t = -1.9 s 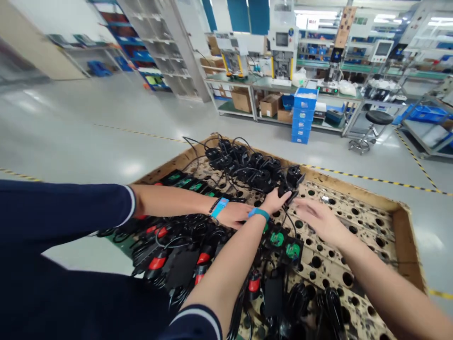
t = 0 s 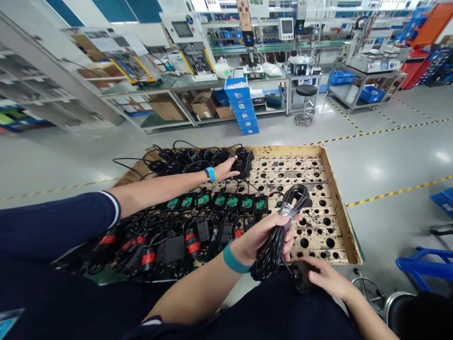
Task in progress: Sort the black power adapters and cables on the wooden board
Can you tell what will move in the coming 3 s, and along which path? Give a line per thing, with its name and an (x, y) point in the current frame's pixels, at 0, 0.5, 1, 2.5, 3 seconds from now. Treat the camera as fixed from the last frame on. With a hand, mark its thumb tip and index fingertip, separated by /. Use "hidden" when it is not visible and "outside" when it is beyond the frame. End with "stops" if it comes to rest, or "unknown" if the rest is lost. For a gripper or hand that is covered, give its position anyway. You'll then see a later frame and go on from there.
black power adapter with coiled cable: (280, 236) (271, 250) (258, 245) (272, 236) (277, 240)
left hand: (290, 221)/(300, 222) (278, 243)/(284, 251) (272, 246)/(273, 234) (259, 226)/(264, 222) (276, 235)/(266, 226)
right hand: (308, 274)/(299, 269) (301, 280)/(284, 257) (280, 252)/(278, 230) (274, 220)/(281, 211) (279, 228)/(283, 216)

